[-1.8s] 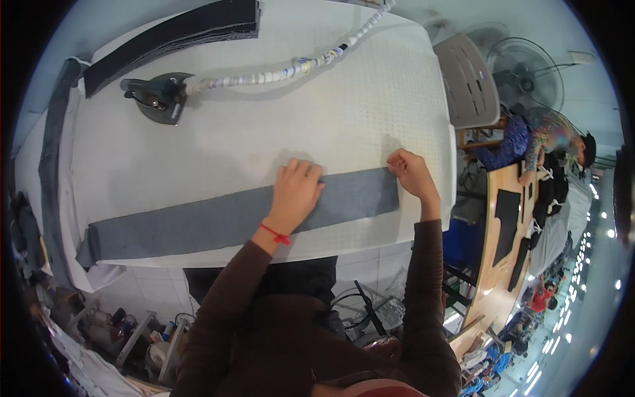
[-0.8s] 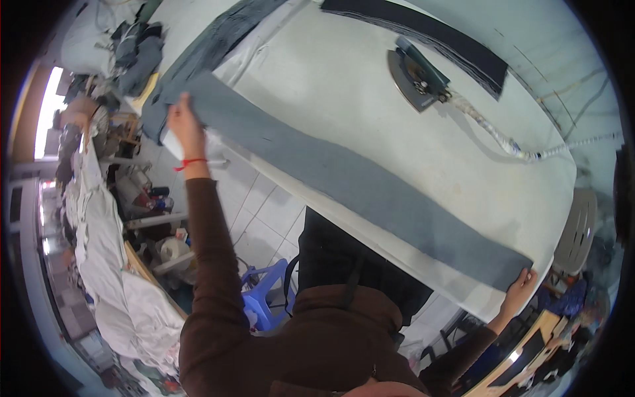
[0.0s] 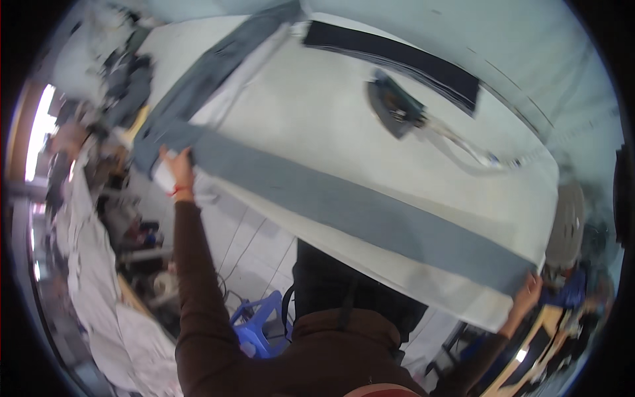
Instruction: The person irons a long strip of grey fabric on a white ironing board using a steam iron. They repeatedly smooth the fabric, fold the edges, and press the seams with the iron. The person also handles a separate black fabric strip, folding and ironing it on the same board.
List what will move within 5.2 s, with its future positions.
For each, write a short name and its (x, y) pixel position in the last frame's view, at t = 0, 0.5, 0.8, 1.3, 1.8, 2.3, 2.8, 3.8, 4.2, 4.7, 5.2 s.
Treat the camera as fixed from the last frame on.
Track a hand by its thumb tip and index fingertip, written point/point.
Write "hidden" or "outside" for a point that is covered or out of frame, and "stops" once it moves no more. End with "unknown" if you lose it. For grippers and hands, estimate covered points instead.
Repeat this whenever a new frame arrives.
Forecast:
long grey fabric strip: (352, 209) (364, 211) (380, 219) (432, 243) (427, 240) (351, 208) (365, 212) (405, 240) (366, 242) stops
steam iron: (395, 105) (395, 105) (395, 105) (395, 105) (395, 105) (395, 105) (395, 105) (395, 105) (395, 105) (410, 128) (537, 296)
left hand: (189, 147)/(166, 143) (217, 157)/(211, 146) (186, 152)/(181, 140) (214, 144)/(210, 131) (226, 140)/(214, 138) (214, 148)/(207, 150) (217, 146)/(212, 148) (370, 195)/(361, 167) (397, 218)/(393, 187) (380, 211)/(374, 201) (444, 229)/(448, 219)
right hand: (529, 276)/(532, 273) (534, 284)/(534, 286) (527, 276)/(527, 273) (526, 285)/(527, 287) (521, 291)/(525, 291) (518, 296)/(513, 300) (528, 301)/(523, 301) (512, 286)/(522, 291) (406, 130)/(422, 109) (397, 101)/(410, 114) (548, 291)/(543, 302)

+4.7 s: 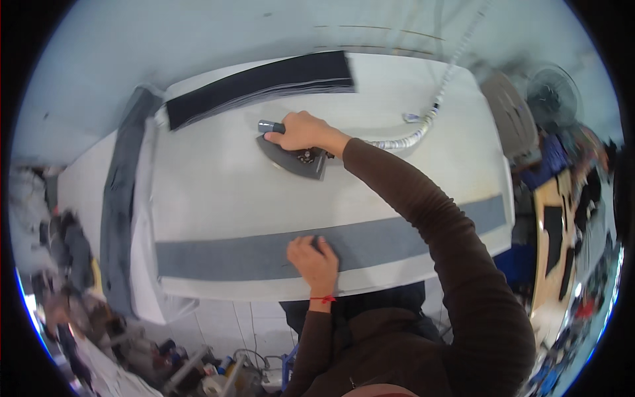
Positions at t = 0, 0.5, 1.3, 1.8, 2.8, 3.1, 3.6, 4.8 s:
long grey fabric strip: (339, 248) (339, 248) (419, 235) (425, 235) (356, 242) (356, 242) (356, 242) (343, 262)
steam iron: (296, 152) (513, 203) (527, 221) (522, 219) (513, 219) (491, 191) (434, 144) (434, 144)
left hand: (319, 239)/(308, 236) (385, 214)/(383, 204) (485, 192)/(486, 187) (489, 194)/(490, 192) (292, 226)/(280, 223) (221, 275)/(215, 287) (211, 270)/(211, 278) (143, 272)/(142, 271)
right hand: (269, 137)/(289, 138) (521, 193)/(523, 202) (529, 223)/(532, 228) (523, 217)/(526, 222) (519, 212)/(521, 215) (494, 176)/(500, 184) (466, 130)/(472, 125) (487, 217)/(486, 217)

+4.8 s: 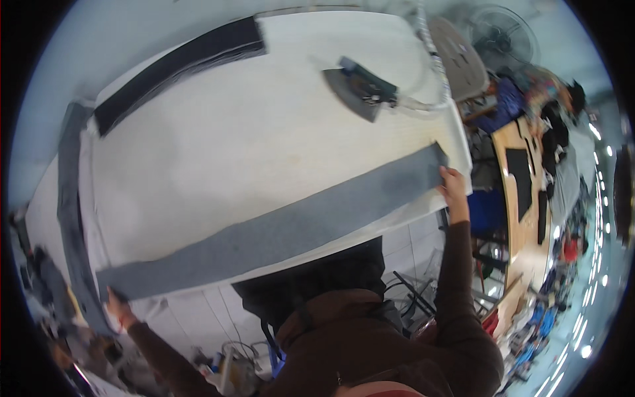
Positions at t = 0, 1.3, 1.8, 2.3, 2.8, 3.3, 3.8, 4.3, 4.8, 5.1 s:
long grey fabric strip: (283, 233) (307, 222) (320, 216) (317, 217) (314, 219) (313, 216) (287, 227) (289, 214) (297, 213) (311, 212)
steam iron: (359, 89) (359, 89) (359, 89) (359, 89) (359, 89) (359, 89) (342, 92) (366, 94) (402, 109) (424, 117)
left hand: (105, 285)/(105, 284) (402, 160)/(401, 155) (412, 158)/(416, 148) (415, 165)/(419, 153) (415, 166)/(419, 154) (420, 176)/(417, 154) (418, 179)/(416, 167) (406, 176)/(406, 160) (409, 174)/(411, 153) (414, 175)/(415, 153)
right hand: (438, 165)/(438, 166) (431, 147)/(430, 143) (433, 153)/(430, 146) (434, 157)/(431, 148) (434, 160)/(430, 149) (397, 90)/(397, 85) (329, 74)/(341, 70) (344, 78)/(357, 80) (390, 91)/(399, 98) (414, 99)/(422, 107)

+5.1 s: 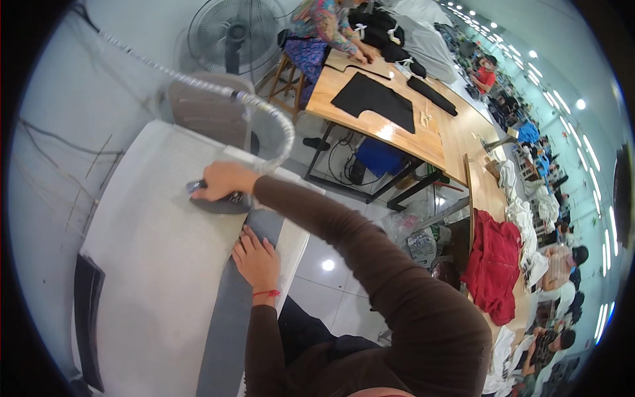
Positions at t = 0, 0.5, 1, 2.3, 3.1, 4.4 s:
long grey fabric strip: (226, 342) (232, 338) (231, 339) (220, 351) (219, 358) (218, 360)
steam iron: (221, 197) (253, 194) (262, 207) (261, 224) (255, 238) (243, 265)
left hand: (265, 242)/(246, 227) (267, 240)/(248, 227) (265, 241)/(250, 230) (240, 274)/(236, 264) (234, 289)/(230, 278) (231, 307)/(226, 297)
right hand: (195, 199)/(215, 187) (232, 190)/(254, 178) (247, 208)/(260, 195) (249, 224)/(263, 211) (242, 239)/(257, 224) (232, 270)/(245, 252)

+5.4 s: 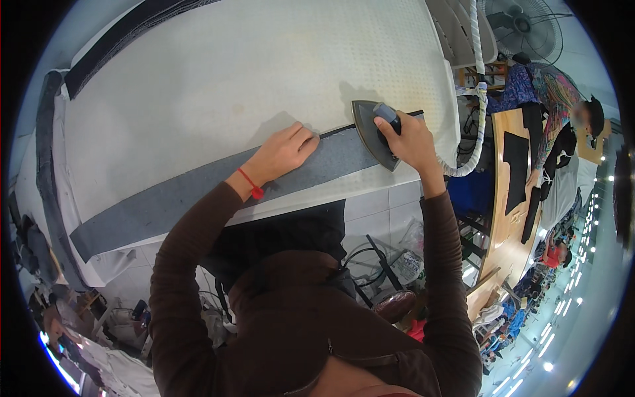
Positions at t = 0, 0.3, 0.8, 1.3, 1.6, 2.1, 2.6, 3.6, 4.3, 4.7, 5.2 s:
long grey fabric strip: (236, 179) (230, 184) (229, 184) (227, 186) (225, 185) (224, 187) (222, 189) (219, 190) (228, 183) (223, 188) (222, 191)
steam iron: (378, 132) (366, 137) (363, 139) (355, 138) (351, 141) (334, 146) (323, 148) (301, 154) (419, 131) (402, 125) (325, 140)
left hand: (304, 148)/(316, 139) (289, 148)/(297, 139) (288, 157)/(294, 150) (287, 158)/(294, 149) (288, 155)/(294, 145) (278, 154)/(284, 141) (269, 163)/(260, 153) (245, 169)/(250, 160) (237, 167)/(241, 153) (229, 168)/(220, 154) (222, 174)/(225, 167)
right hand: (377, 119)/(392, 124) (362, 128)/(382, 133) (359, 132)/(379, 136) (351, 130)/(372, 133) (345, 133)/(367, 136) (327, 141)/(351, 142) (311, 144)/(342, 148) (284, 152)/(315, 152) (420, 110)/(430, 121) (402, 106)/(410, 117) (313, 133)/(336, 132)

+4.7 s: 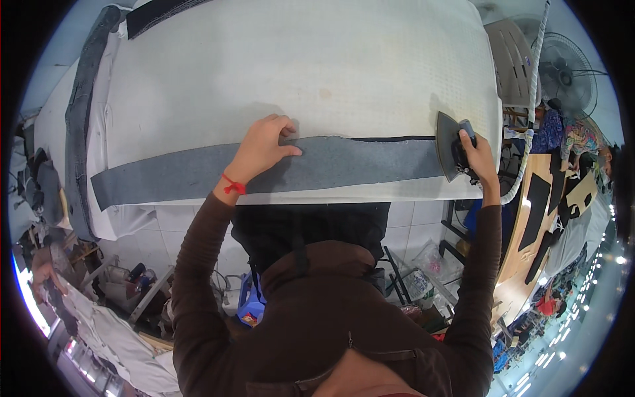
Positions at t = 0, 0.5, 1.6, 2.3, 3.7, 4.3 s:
long grey fabric strip: (286, 166) (285, 168) (280, 168) (296, 169) (333, 166) (342, 148)
steam iron: (454, 147) (392, 144) (347, 151) (353, 147) (418, 40) (418, 40)
left hand: (297, 148)/(292, 131) (289, 152)/(294, 146) (286, 158)/(299, 148) (276, 157)/(291, 149) (292, 147)/(289, 144) (331, 126)/(328, 122)
right hand: (460, 131)/(463, 142) (390, 135)/(405, 140) (333, 148)/(360, 152) (342, 144)/(369, 151) (465, 136)/(470, 140) (508, 147)/(509, 148)

